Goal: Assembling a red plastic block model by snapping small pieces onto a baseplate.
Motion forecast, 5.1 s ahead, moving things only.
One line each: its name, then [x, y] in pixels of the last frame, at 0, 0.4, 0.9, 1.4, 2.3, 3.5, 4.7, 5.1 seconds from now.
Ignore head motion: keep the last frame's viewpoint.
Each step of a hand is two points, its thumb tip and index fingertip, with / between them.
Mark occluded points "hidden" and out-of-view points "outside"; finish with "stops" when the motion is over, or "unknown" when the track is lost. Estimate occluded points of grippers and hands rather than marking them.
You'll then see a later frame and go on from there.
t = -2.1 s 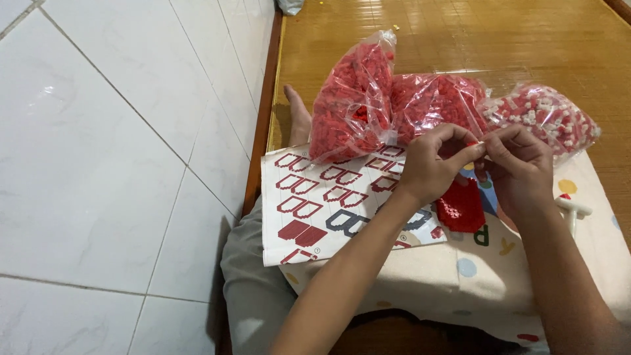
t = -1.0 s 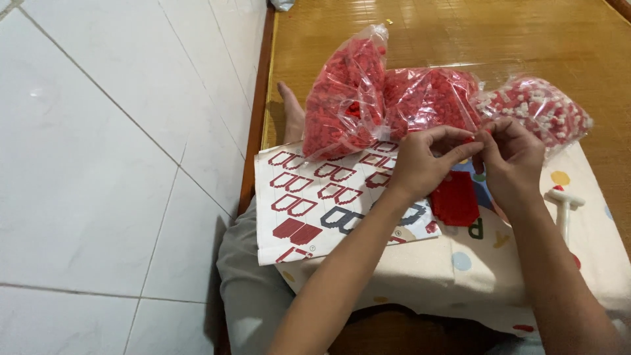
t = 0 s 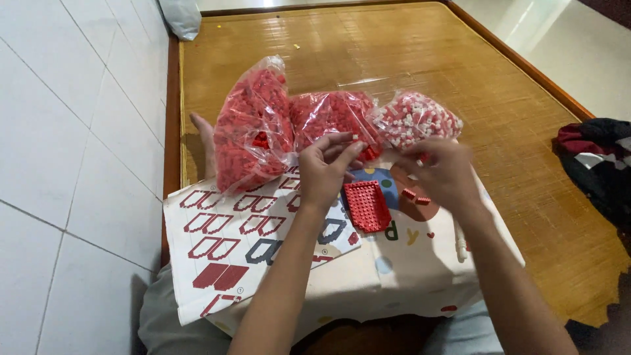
small red and white block assembly: [355, 138] [344, 135] [348, 138] [353, 138] [369, 149] stops
left hand: [360, 146]/[352, 136] [352, 141]/[345, 140] [351, 135]/[348, 137] [358, 140]/[353, 139] [372, 148]/[365, 146] [370, 150]/[362, 148] stops
right hand: [403, 161]/[406, 152] [385, 149]/[379, 150] [373, 156]/[371, 148] [380, 142]/[384, 141] [382, 148]/[373, 143] [376, 152]/[370, 146] [378, 158]/[373, 147] [377, 158]/[372, 149]

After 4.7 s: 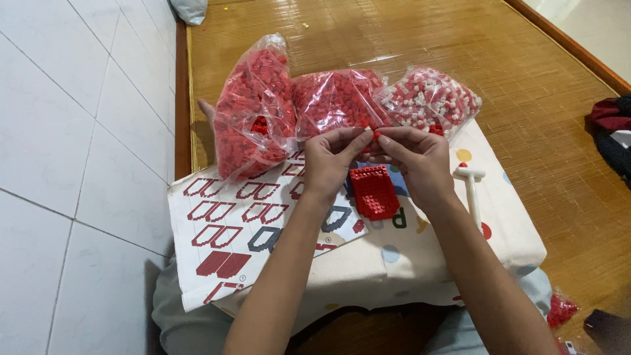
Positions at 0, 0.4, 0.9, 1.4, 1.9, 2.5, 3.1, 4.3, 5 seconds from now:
left hand: [372, 133]/[365, 130] [371, 133]/[366, 131] [370, 133]/[367, 132] [368, 133]/[370, 132] [369, 136]/[372, 134] [374, 131]/[375, 131] [378, 145]/[381, 146] [384, 150]/[376, 145] [364, 132]/[356, 131]

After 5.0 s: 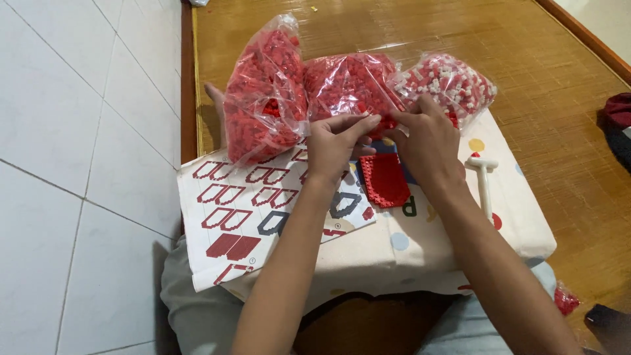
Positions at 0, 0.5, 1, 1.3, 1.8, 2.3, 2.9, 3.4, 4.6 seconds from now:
left hand: [377, 117]/[369, 117] [378, 125]/[366, 117] [380, 116]/[375, 114] [384, 124]/[381, 125] [375, 121]/[378, 121] [374, 124]/[379, 113] [377, 122]/[377, 112] [387, 127]/[383, 115] [377, 121]/[380, 106]
right hand: [389, 130]/[391, 119] [392, 123]/[392, 120] [389, 122]/[394, 121] [404, 106]/[405, 113] [391, 129]/[394, 126] [386, 134]/[390, 126] [389, 130]/[392, 124] [397, 121]/[400, 101] [393, 125]/[396, 110]

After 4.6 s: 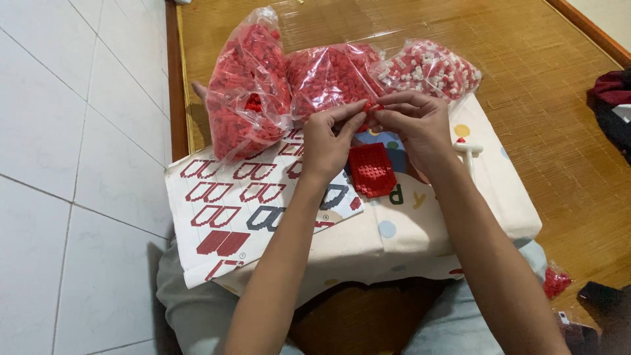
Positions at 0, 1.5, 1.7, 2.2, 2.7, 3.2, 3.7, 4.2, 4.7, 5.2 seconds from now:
left hand: [362, 112]/[365, 97] [366, 114]/[368, 101] [366, 114]/[367, 102] [364, 115]/[367, 104] [364, 115]/[368, 104] [364, 118]/[368, 105] [364, 119]/[370, 107] [366, 121]/[371, 110] [366, 123]/[370, 115] [365, 126]/[369, 115]

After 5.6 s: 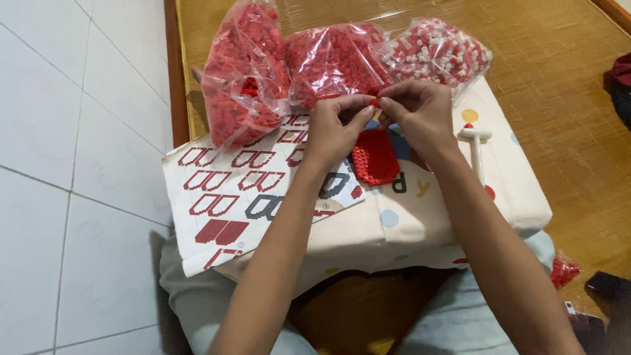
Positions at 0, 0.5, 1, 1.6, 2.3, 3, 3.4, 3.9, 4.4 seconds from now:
small red and white block assembly: [376, 102] [379, 95] [383, 97] [375, 94] [374, 92] [373, 92] [361, 87] stops
left hand: [372, 110]/[374, 99] [380, 104]/[374, 100] [387, 109]/[380, 104] [377, 103]/[370, 100] [371, 105]/[368, 103] [369, 102]/[368, 103] [356, 82]/[358, 87] [360, 84]/[357, 86] [363, 87]/[359, 86]
right hand: [383, 99]/[382, 92] [385, 87]/[383, 89] [390, 85]/[389, 88] [380, 93]/[384, 85] [390, 85]/[386, 92] [390, 88]/[386, 90] [369, 96]/[370, 92] [377, 97]/[378, 86] [377, 101]/[382, 97]

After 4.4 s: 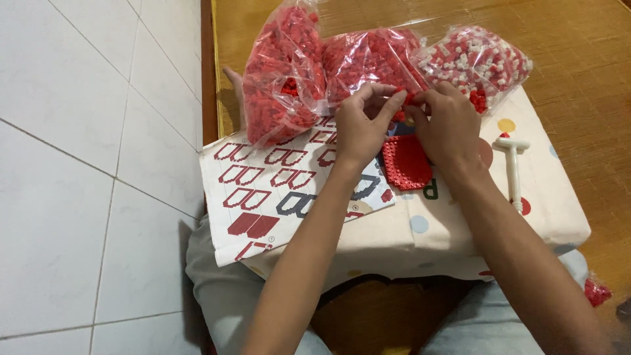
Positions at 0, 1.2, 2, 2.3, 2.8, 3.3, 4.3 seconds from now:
small red and white block assembly: [403, 92] [417, 98] [416, 101] [414, 101] stops
left hand: [401, 93]/[396, 92] [415, 102]/[412, 95] [409, 104]/[410, 98] [408, 103]/[406, 96] [408, 103]/[407, 96] [405, 105]/[406, 99] [403, 107]/[405, 100]
right hand: [410, 108]/[416, 104] [429, 93]/[427, 87] [428, 99]/[425, 94] [425, 99]/[421, 95] [421, 97]/[420, 94] [419, 98]/[420, 95] [416, 102]/[419, 98]

